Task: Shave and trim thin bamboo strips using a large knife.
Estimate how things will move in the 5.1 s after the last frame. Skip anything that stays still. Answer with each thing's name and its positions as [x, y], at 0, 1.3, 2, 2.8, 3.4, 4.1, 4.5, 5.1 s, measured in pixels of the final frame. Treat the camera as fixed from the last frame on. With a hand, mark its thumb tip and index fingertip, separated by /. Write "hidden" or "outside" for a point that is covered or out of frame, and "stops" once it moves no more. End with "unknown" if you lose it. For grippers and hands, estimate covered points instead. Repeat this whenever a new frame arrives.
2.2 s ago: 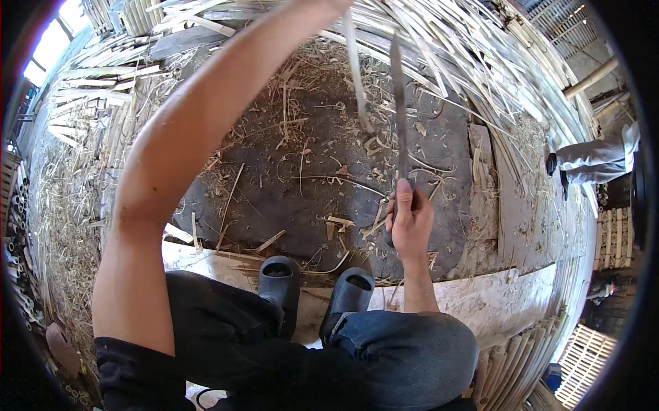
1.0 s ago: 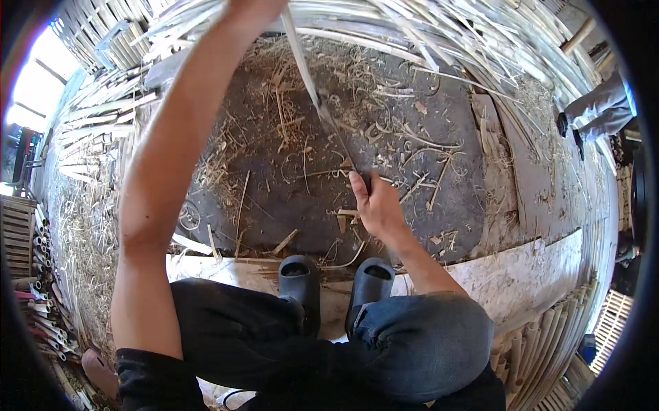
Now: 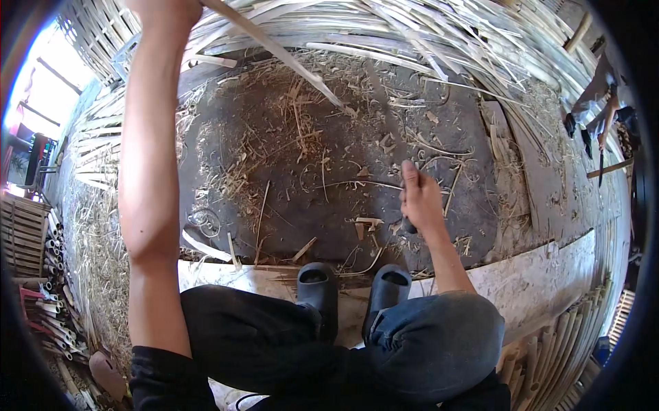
large knife with black handle: [406, 154] [403, 105] [353, 87] [430, 105] [363, 149] [367, 189] [369, 204] [376, 190]
bamboo strip with pointed end: [252, 33] outside outside outside [260, 65] [296, 220] [301, 231] [340, 228]
right hand: [404, 167]/[400, 195] [408, 116]/[410, 140] [391, 151]/[402, 164] [436, 176]/[437, 187] [379, 198]/[386, 200] [385, 228]/[402, 224] [387, 244]/[404, 238] [397, 223]/[413, 218]

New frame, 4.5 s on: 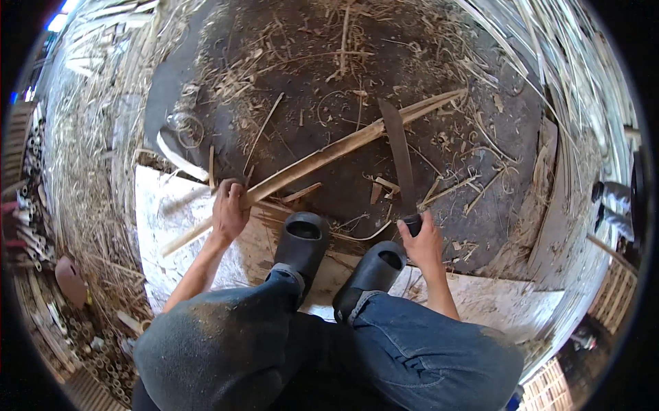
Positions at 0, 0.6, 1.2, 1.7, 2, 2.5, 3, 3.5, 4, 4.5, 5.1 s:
large knife with black handle: [401, 164] [415, 152] [422, 134] [388, 152] [431, 137] [444, 136] [430, 137] [437, 134] [439, 121] [409, 159] [445, 158]
bamboo strip with pointed end: [309, 164] [357, 178] [356, 173] [357, 179] [358, 178] [363, 175] [365, 176] [368, 174] [362, 173] [357, 172] [167, 58]
left hand: [255, 200]/[245, 186] [303, 219]/[282, 221] [319, 212]/[295, 214] [313, 220]/[294, 214] [317, 209]/[295, 218] [324, 205]/[300, 210] [307, 213]/[289, 219] [312, 212]/[299, 215] [311, 211]/[296, 212] [303, 209]/[288, 212] [98, 54]/[121, 52]
right hand: [404, 221]/[422, 220] [424, 202]/[441, 202] [433, 185]/[450, 190] [418, 201]/[439, 202] [438, 190]/[451, 198] [453, 183]/[466, 192] [435, 185]/[450, 194] [432, 178]/[434, 193] [449, 172]/[460, 175] [415, 217]/[425, 218] [429, 231]/[431, 229]

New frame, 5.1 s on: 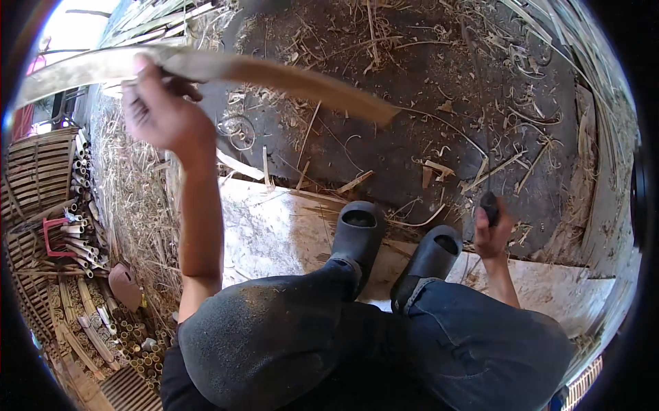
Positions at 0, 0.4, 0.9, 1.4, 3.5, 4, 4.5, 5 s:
large knife with black handle: [484, 134] [483, 148] [431, 122] [385, 134] [511, 171] [505, 162] [507, 92] [507, 92]
bamboo strip with pointed end: [206, 66] [237, 57] [305, 105] [343, 125] outside hidden hidden hidden
left hand: [143, 69]/[163, 65] [128, 110]/[143, 88] [206, 161]/[226, 126] [231, 165]/[263, 168] [139, 8]/[140, 4] [480, 53]/[488, 32] [460, 5]/outside outside
right hand: [477, 209]/[480, 209] [476, 215]/[478, 214] [447, 199]/[462, 195] [418, 196]/[436, 199] [496, 214]/[497, 220] [492, 216]/[494, 225] [498, 113]/[514, 100] [494, 118]/[511, 107]

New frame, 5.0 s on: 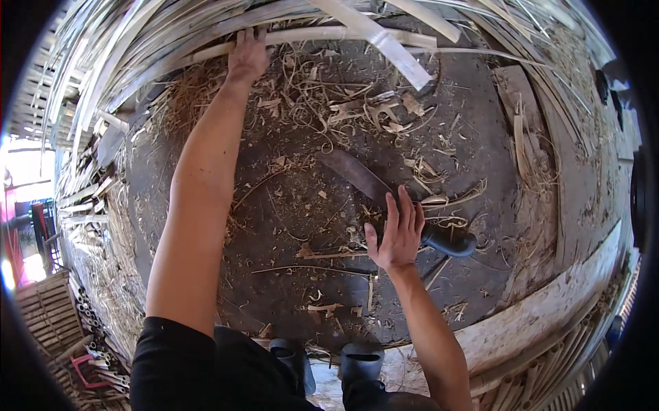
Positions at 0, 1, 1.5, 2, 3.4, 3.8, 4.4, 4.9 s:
large knife with black handle: [379, 192] [379, 192] [399, 193] [494, 285] [337, 284] [383, 259] [427, 232] [372, 276]
bamboo strip with square ends: [309, 34] [435, 206] [314, 239] [334, 249] [372, 259] [372, 260] [431, 242] [438, 234]
left hand: [264, 51]/[257, 29] [364, 316]/[380, 265] [221, 288]/[204, 275] [244, 307]/[233, 300] [269, 343]/[258, 335] [263, 347]/[254, 340] [218, 349]/[212, 353] [330, 324]/[321, 308]
right hand: [369, 223]/[391, 193] [422, 251]/[442, 236] [442, 239]/[454, 219] [497, 315]/[503, 310] [386, 313]/[404, 301] [404, 285]/[425, 278] [442, 270]/[464, 261] [388, 307]/[408, 297]

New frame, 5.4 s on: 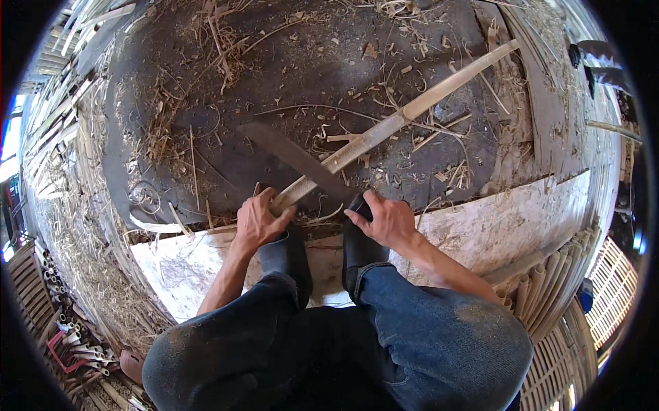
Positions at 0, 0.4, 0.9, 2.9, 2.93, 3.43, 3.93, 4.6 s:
large knife with black handle: [307, 166] [461, 93] [344, 127] [453, 92] [449, 87] [352, 143] [322, 158] [386, 111]
bamboo strip with square ends: [397, 119] [383, 122] [371, 129] [301, 185] [293, 183] [296, 177] [313, 156] [315, 161]
left hand: [287, 208]/[271, 203] [267, 201]/[252, 218] [257, 210]/[242, 225] [173, 271]/[169, 283] [170, 273]/[167, 284] [168, 277]/[158, 284] [178, 255]/[163, 263] [177, 254]/[165, 269]
right hand: [351, 212]/[371, 199] [457, 139]/[467, 146] [384, 180]/[389, 159] [441, 145]/[448, 141] [451, 136]/[458, 130] [396, 196]/[395, 177] [363, 209]/[366, 192] [406, 159]/[407, 146]

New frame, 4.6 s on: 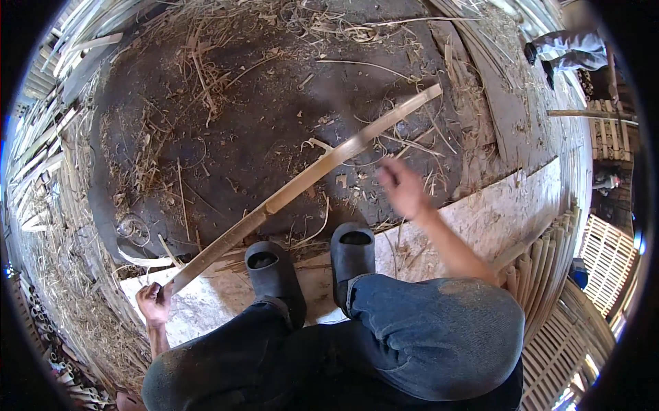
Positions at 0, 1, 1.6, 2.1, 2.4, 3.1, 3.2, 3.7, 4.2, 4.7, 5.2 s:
large knife with black handle: [358, 134] [371, 112] [445, 82] [448, 83] [483, 106] [409, 112] [405, 122] [366, 148] [355, 161] [352, 181] [243, 175]
bamboo strip with square ends: [299, 185] [325, 169] [293, 179] [284, 175] [268, 152] [63, 153] [42, 155] [52, 121] [101, 155] [132, 234] [194, 216]
left hand: [170, 285]/[159, 300] [198, 263]/[190, 286] [161, 299]/[155, 306] [156, 306]/[145, 302] [186, 314]/[163, 297] [163, 252]/[158, 269] [154, 217]/[155, 233] unknown
right hand: [381, 174]/[380, 163] [393, 155]/[395, 140] [449, 122]/[454, 116] [453, 124]/[457, 116] [482, 139]/[489, 131] [419, 165]/[421, 158] [415, 167]/[418, 160] [394, 186]/[398, 179] [380, 194]/[383, 187] [373, 211]/[375, 207] [316, 219]/[320, 194]

